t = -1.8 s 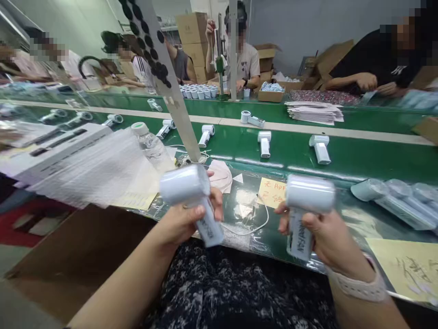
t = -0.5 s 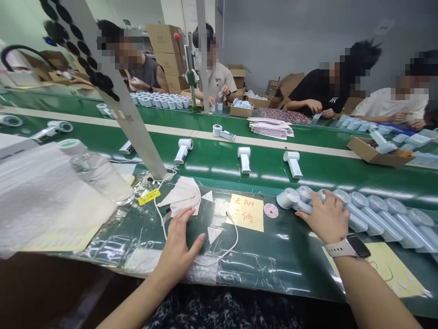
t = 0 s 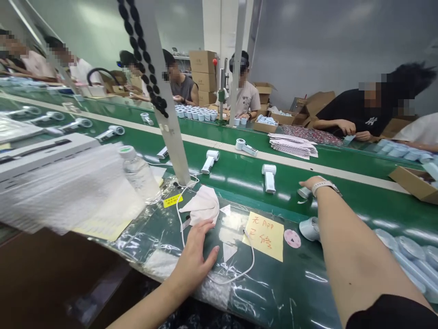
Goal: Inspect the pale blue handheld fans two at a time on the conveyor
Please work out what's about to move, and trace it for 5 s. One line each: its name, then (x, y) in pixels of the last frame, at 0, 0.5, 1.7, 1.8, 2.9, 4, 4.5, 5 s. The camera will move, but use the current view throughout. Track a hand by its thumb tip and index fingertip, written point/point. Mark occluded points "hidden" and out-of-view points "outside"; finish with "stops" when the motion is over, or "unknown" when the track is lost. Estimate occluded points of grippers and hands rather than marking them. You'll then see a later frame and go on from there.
pale blue handheld fan: (329, 228) (321, 228) (339, 229) (339, 229) (337, 228) (357, 260) stops
pale blue handheld fan: (305, 192) (296, 184) (226, 240) (226, 240) (224, 237) (196, 224) (200, 228) (195, 233)
pale blue handheld fan: (269, 178) (270, 176) (204, 253) (204, 253) (205, 254) (143, 267) (116, 302) (118, 299)
white charging cable: (236, 278) (236, 278) (236, 278) (236, 278) (236, 278) outside outside outside
left hand: (213, 244)/(215, 226) (212, 246)/(218, 238) (208, 224)/(219, 234) (207, 224)/(218, 233) (202, 229)/(215, 233) (138, 239)/(188, 230) (135, 256)/(189, 247) (116, 257)/(175, 257)
right hand: (296, 174)/(299, 170) (267, 182)/(271, 177) (323, 239)/(314, 215) (323, 240)/(314, 216) (323, 233)/(335, 213) (212, 280)/(212, 284) (199, 293)/(199, 319) (200, 298)/(197, 326)

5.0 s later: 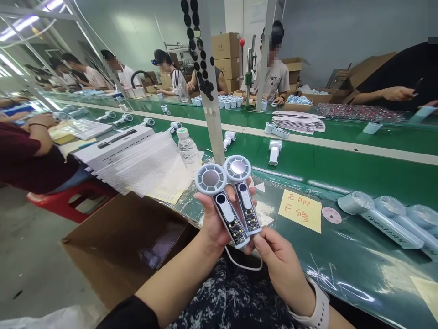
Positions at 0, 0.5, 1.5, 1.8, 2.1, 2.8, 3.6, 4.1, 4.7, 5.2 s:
pale blue handheld fan: (243, 190) (253, 186) (293, 215) (290, 215) (294, 214) (297, 213) (298, 223) (305, 225) (297, 226) (308, 231)
pale blue handheld fan: (220, 201) (234, 200) (255, 203) (259, 205) (259, 204) (259, 205) (267, 213) (270, 213) (262, 211) (268, 211)
white charging cable: (244, 267) (269, 261) hidden hidden hidden hidden hidden hidden hidden hidden
left hand: (200, 191)/(233, 202) (222, 199)/(244, 190) (270, 220)/(265, 209) (275, 225)/(269, 218) (272, 224)/(269, 208) (268, 218)/(264, 210) (264, 211)/(260, 205) (273, 222)/(276, 217) (262, 201)/(277, 214) (265, 204)/(276, 212)
right hand: (251, 235)/(249, 254) (271, 220)/(274, 240) (290, 229)/(285, 210) (288, 229)/(290, 206) (290, 228)/(292, 207) (294, 223)/(288, 208) (310, 214)/(286, 211) (305, 213)/(296, 226) (304, 230)/(305, 198) (304, 241)/(303, 208)

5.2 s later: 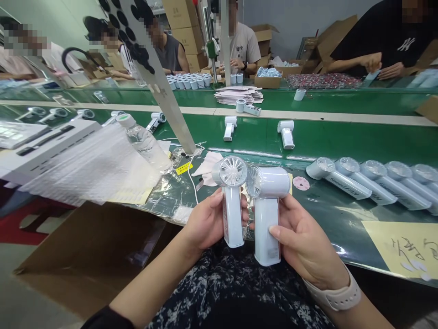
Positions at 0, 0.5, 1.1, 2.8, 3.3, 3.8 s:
pale blue handheld fan: (269, 210) (274, 209) (269, 205) hidden hidden (377, 220)
pale blue handheld fan: (231, 197) (239, 201) (238, 198) (61, 197) (178, 183) (76, 172)
left hand: (228, 191)/(240, 196) (236, 205)/(242, 189) (231, 199)/(239, 191) (45, 231)/(115, 202) (198, 191)/(195, 182) (119, 199)/(139, 146)
right hand: (264, 221)/(264, 188) (286, 209)/(271, 198) (282, 193)/(275, 176) unknown

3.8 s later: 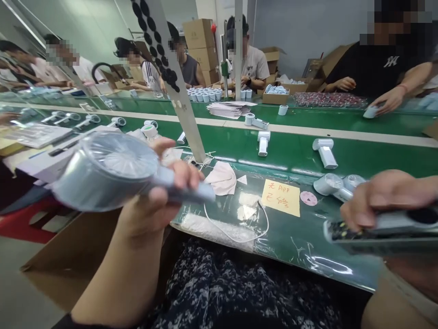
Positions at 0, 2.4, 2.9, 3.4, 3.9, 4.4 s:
pale blue handheld fan: (390, 233) (328, 186) stops
pale blue handheld fan: (130, 174) (308, 183) stops
pale blue handheld fan: (325, 152) (243, 179) (238, 179) (232, 179) (217, 183) (211, 179)
pale blue handheld fan: (263, 143) (228, 184) (223, 184) (215, 183) (183, 199) (171, 194)
white charging cable: (243, 241) hidden (242, 228) (231, 249) (218, 263) (228, 263)
left hand: (164, 198)/(177, 154) (225, 177)/(240, 185) unknown
right hand: (428, 231)/(385, 193) (227, 212)/(234, 196) (247, 202)/(245, 196) (231, 225)/(238, 242) (217, 238)/(229, 256) (230, 232)/(232, 247)

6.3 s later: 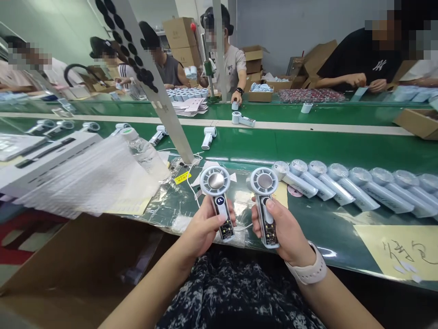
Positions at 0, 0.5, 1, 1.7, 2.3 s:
pale blue handheld fan: (266, 203) (260, 204) (261, 205) (257, 209) (262, 211)
pale blue handheld fan: (219, 198) (217, 205) (214, 206) stops
left hand: (229, 214)/(228, 198) (228, 226)/(228, 208) (226, 226)/(227, 204) (221, 217)/(223, 202) (228, 222)/(228, 210)
right hand: (263, 202)/(255, 203) (254, 220)/(251, 208) (253, 222)/(252, 210) (250, 218)/(246, 212) (255, 219)/(250, 208)

